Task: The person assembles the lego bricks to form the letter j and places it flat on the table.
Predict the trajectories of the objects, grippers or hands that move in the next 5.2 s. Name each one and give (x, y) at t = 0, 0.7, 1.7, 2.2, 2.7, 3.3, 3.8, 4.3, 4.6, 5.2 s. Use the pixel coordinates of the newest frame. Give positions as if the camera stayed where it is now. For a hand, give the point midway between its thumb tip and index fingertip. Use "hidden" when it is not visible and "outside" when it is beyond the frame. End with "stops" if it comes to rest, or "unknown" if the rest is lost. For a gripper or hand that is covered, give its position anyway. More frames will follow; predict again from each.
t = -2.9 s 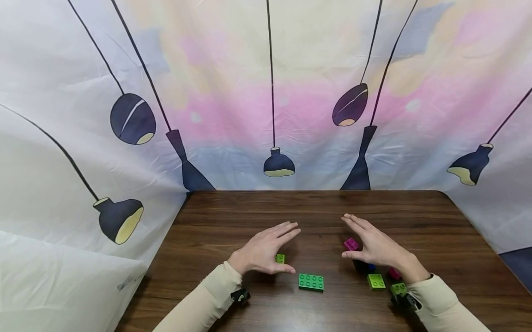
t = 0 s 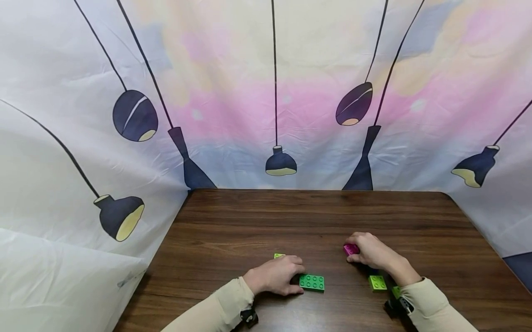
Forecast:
pink square lego brick: (352, 250) (350, 251) (348, 254) (344, 259) (340, 266) (336, 271) (334, 274) (333, 277) stops
right hand: (339, 253) (339, 254) (338, 256) (334, 261) (329, 269) (325, 275) (321, 278) (320, 281) stops

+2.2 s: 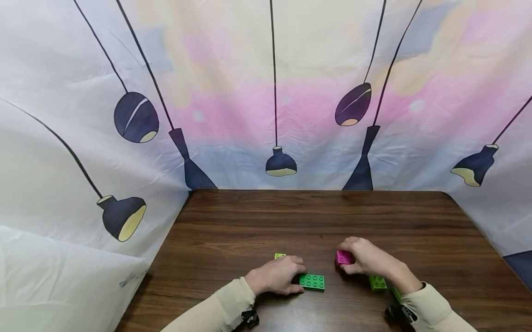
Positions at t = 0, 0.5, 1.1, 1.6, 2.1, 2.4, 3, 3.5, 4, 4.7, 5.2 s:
pink square lego brick: (344, 258) (340, 265) (336, 270) (333, 273) (333, 276) (332, 276) (330, 278) (328, 278) stops
right hand: (334, 260) (329, 268) (325, 274) (321, 277) (320, 280) (320, 282) (318, 284) (318, 284) (315, 285) stops

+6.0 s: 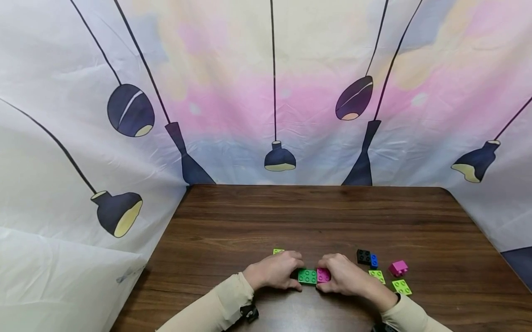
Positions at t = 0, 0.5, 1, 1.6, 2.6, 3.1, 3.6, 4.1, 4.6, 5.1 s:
lime green square lego brick: (278, 252) (278, 252) (278, 252) (278, 252) (279, 255) (279, 256) (282, 256) (288, 260) (294, 265) (298, 270)
left hand: (296, 283) (290, 265) (281, 257) (277, 256) (278, 259) (278, 259) (281, 259) (287, 263) (294, 267) (297, 273)

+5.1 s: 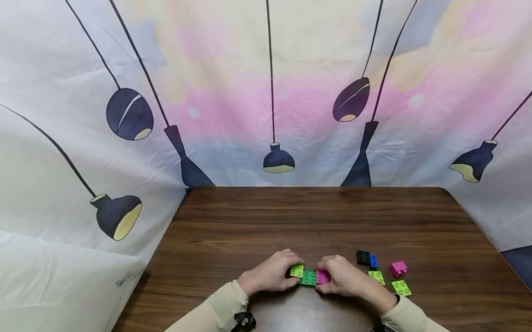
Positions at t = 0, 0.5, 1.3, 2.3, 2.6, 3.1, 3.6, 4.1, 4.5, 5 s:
right hand: (310, 283) (309, 284) (309, 284) (309, 283) (309, 283) (310, 283) (309, 284) (313, 277) (321, 268) (332, 257)

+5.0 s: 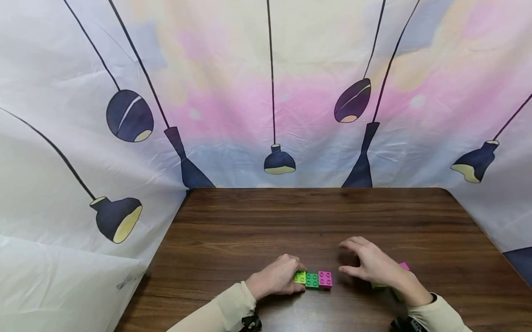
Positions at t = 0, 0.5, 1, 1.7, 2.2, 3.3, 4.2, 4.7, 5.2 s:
black square lego brick: (365, 259) (365, 259) (364, 259) (354, 258) (338, 261) (326, 275) stops
right hand: (334, 259) (346, 259) (353, 259) (341, 258) (327, 262) (313, 277) stops

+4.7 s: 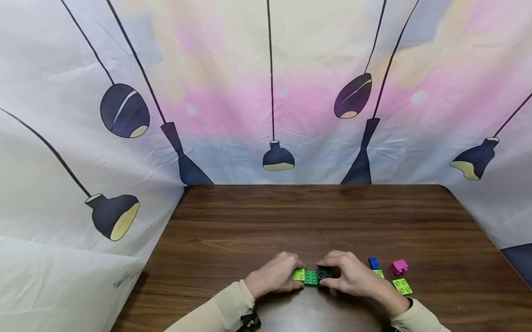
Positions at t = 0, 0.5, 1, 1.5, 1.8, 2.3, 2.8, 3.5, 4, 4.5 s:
right hand: (311, 275) (311, 276) (311, 277) (310, 277) (310, 277) (316, 269) (327, 257) (349, 242) (372, 243) (386, 248)

